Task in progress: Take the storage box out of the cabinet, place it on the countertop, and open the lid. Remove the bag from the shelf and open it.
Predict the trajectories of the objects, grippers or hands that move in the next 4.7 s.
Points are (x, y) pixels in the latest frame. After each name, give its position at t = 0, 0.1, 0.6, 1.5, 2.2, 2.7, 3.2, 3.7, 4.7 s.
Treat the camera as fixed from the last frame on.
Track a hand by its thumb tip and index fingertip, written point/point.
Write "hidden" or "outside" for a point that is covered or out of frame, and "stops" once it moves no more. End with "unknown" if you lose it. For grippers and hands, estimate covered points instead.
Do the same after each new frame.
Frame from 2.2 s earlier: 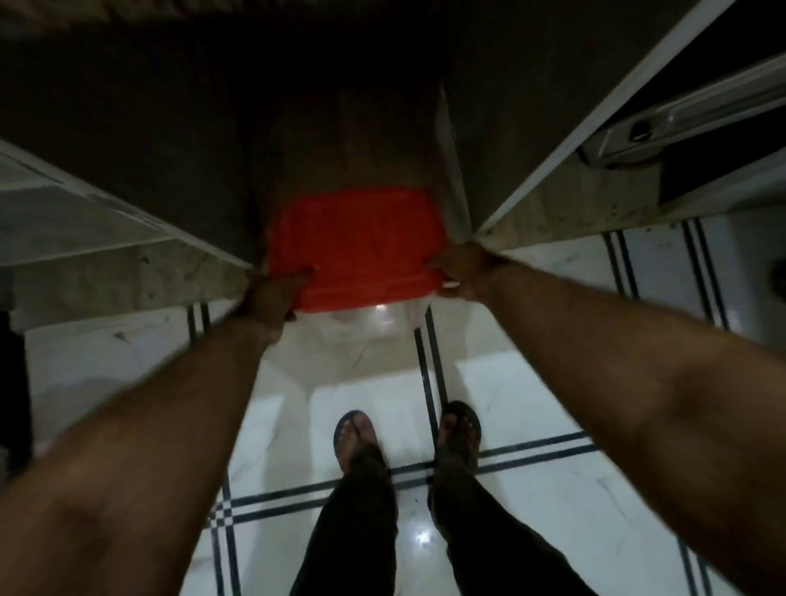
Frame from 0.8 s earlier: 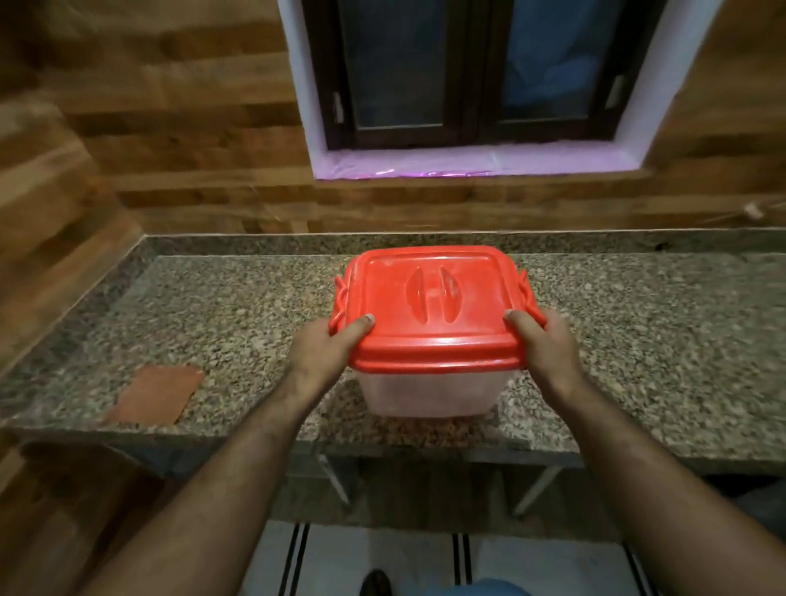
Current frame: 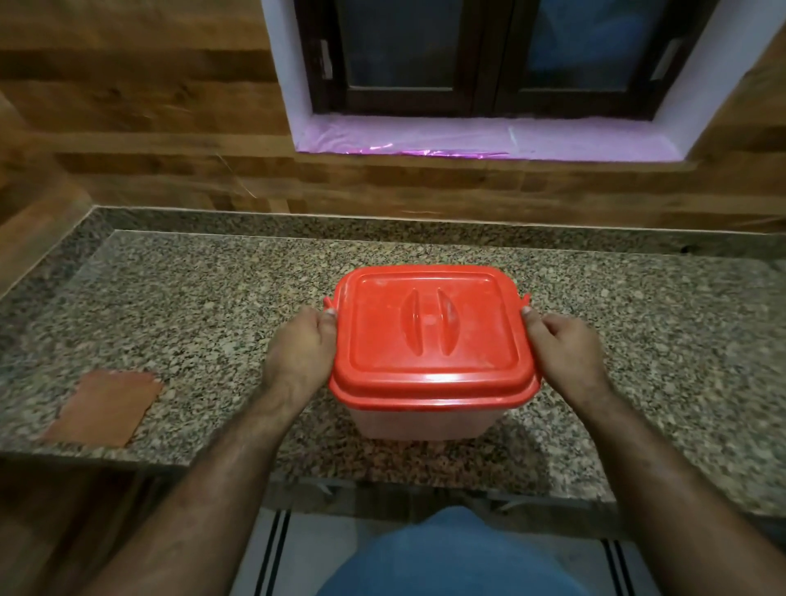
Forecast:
clear plastic storage box: (430, 387) (430, 387) (430, 387) (430, 387) (427, 353) (419, 352) (414, 349) (438, 357) (438, 357)
red plastic lid: (431, 332) (429, 335) (424, 341) (431, 324) (587, 230) (559, 360) (541, 361) stops
left hand: (326, 305)/(326, 331) (326, 306)/(324, 331) (319, 339)/(336, 352) (355, 325)/(314, 310) (492, 418)/(449, 413) (494, 415)/(449, 410) (499, 410)/(462, 405) (260, 222)/(248, 227) outside
right hand: (526, 306)/(531, 348) (528, 309)/(534, 349) (511, 353)/(497, 364) (499, 319)/(518, 296) (617, 262)/(664, 222) (544, 403)/(531, 389) (537, 356)/(535, 357) (283, 161)/(306, 163) outside

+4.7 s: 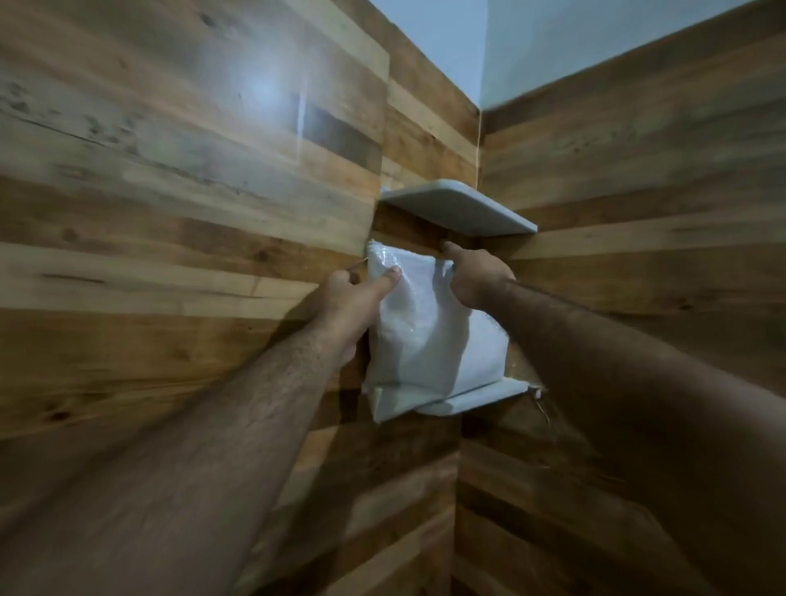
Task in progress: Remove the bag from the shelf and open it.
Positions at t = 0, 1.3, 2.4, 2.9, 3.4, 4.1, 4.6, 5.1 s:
white zippered flour bag: (432, 334) outside hidden hidden hidden hidden hidden hidden
left hand: (400, 262)/(372, 278) outside unknown
right hand: (460, 269)/(444, 243) outside unknown

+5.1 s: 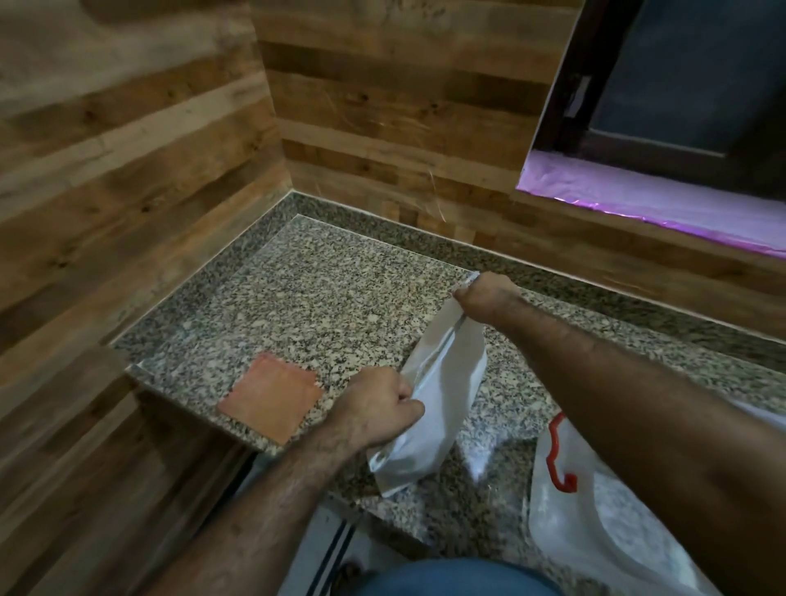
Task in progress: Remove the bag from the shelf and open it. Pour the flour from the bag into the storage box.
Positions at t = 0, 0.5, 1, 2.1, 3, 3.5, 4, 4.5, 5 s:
white zippered flour bag: (436, 391) (437, 387) (439, 394) (754, 173) outside outside outside outside outside
left hand: (413, 404)/(386, 414) (417, 403)/(388, 415) (420, 410)/(397, 426) (508, 19)/(490, 90) (641, 49)/(648, 106) (745, 72)/(734, 135) outside outside outside
right hand: (454, 287)/(475, 302) (471, 252)/(487, 260) (464, 294)/(470, 306) outside outside outside outside outside outside

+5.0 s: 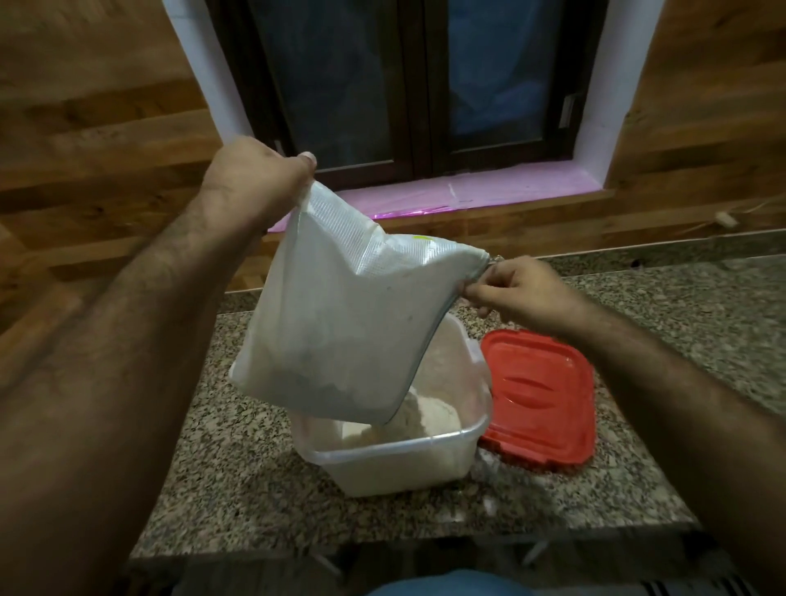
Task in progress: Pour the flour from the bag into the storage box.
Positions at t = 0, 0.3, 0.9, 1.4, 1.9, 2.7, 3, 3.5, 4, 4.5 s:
white zippered flour bag: (346, 313) (353, 313) (348, 321) (356, 322) (360, 325) (369, 335) (375, 326) (356, 325) (356, 331) (364, 340)
left hand: (314, 154)/(300, 179) (333, 156)/(316, 184) (353, 163)/(339, 204) (296, 299)/(278, 307) (245, 336)/(264, 359) (247, 277)/(252, 289) (257, 261)/(260, 274) (229, 268)/(232, 273) (233, 266)/(236, 270) (240, 263)/(241, 263)
right hand: (455, 287)/(474, 309) (486, 216)/(490, 223) (360, 223)/(376, 236) (386, 221)/(385, 236) (397, 226)/(390, 236) (448, 266)/(433, 266) (441, 226)/(440, 233) (427, 200)/(425, 236) (448, 236)/(439, 264) (433, 330)/(463, 275)

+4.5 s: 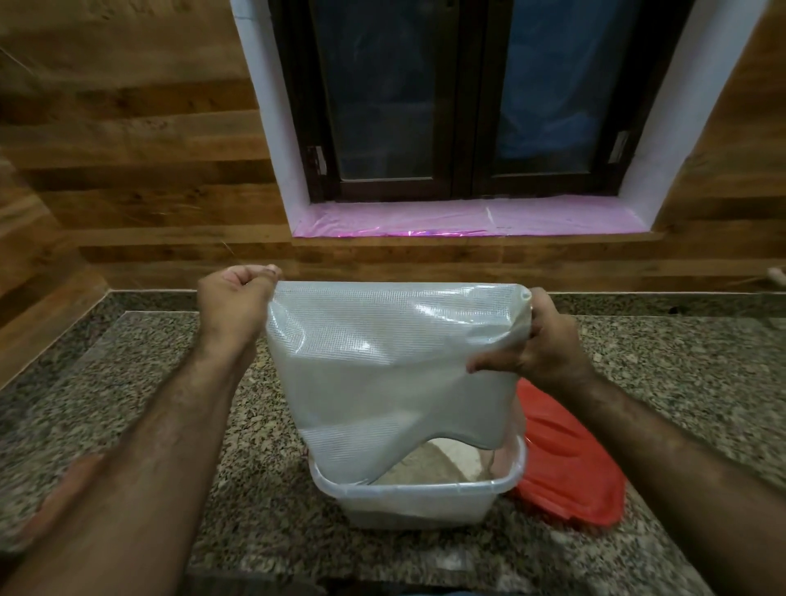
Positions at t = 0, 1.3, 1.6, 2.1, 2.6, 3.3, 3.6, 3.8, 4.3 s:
white zippered flour bag: (395, 369) (388, 363) (390, 374) (395, 364) (395, 372) (396, 348) (390, 366) (392, 379) (391, 365)
left hand: (277, 273)/(278, 273) (279, 251)/(288, 264) (373, 318)/(341, 256) (383, 312)/(334, 238) (380, 322)/(329, 251) (349, 374)/(336, 355) (315, 334)/(267, 298) (365, 354)/(348, 293) (350, 287)/(321, 308)
right hand: (471, 368)/(507, 312) (408, 282)/(407, 295) (406, 285)/(404, 293) (407, 283)/(404, 287) (406, 295)/(402, 293) (402, 265)/(415, 273) (394, 279)/(409, 287) (390, 286)/(404, 292) (472, 291)/(498, 262)

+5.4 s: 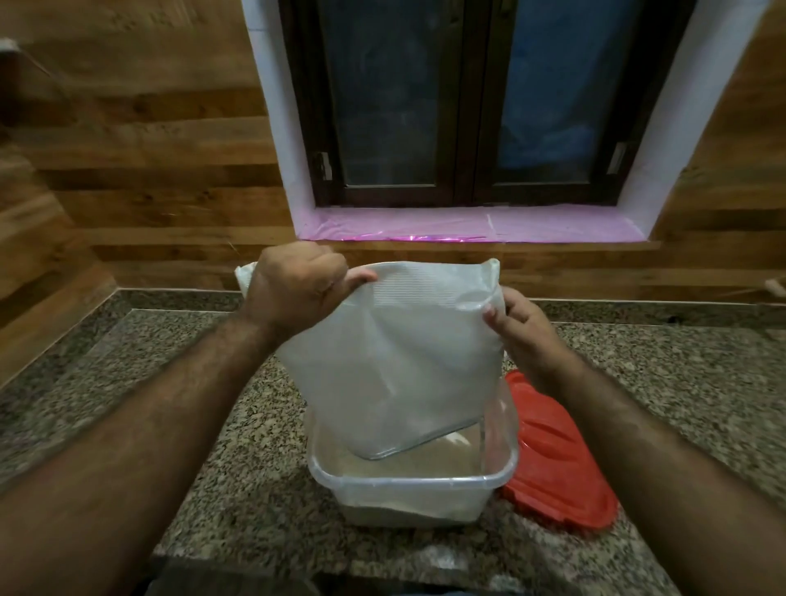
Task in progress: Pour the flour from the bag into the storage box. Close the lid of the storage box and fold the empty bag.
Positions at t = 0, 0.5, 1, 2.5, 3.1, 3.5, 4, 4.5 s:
white zippered flour bag: (391, 351) (384, 345) (367, 330) (287, 306) (178, 390) (207, 436) (219, 440) (229, 443)
left hand: (365, 264)/(324, 284) (390, 301)/(363, 252) (362, 261)/(312, 273) (200, 269)/(227, 285) (131, 341)/(146, 361) (198, 399)/(187, 383) (216, 454)/(220, 409) (221, 471)/(225, 429)
right hand: (474, 313)/(468, 295) (472, 262)/(455, 274) (444, 351)/(442, 310) (358, 300)/(347, 302) (221, 359)/(228, 351) (245, 424)/(283, 405) (224, 453)/(258, 416) (214, 494)/(256, 442)

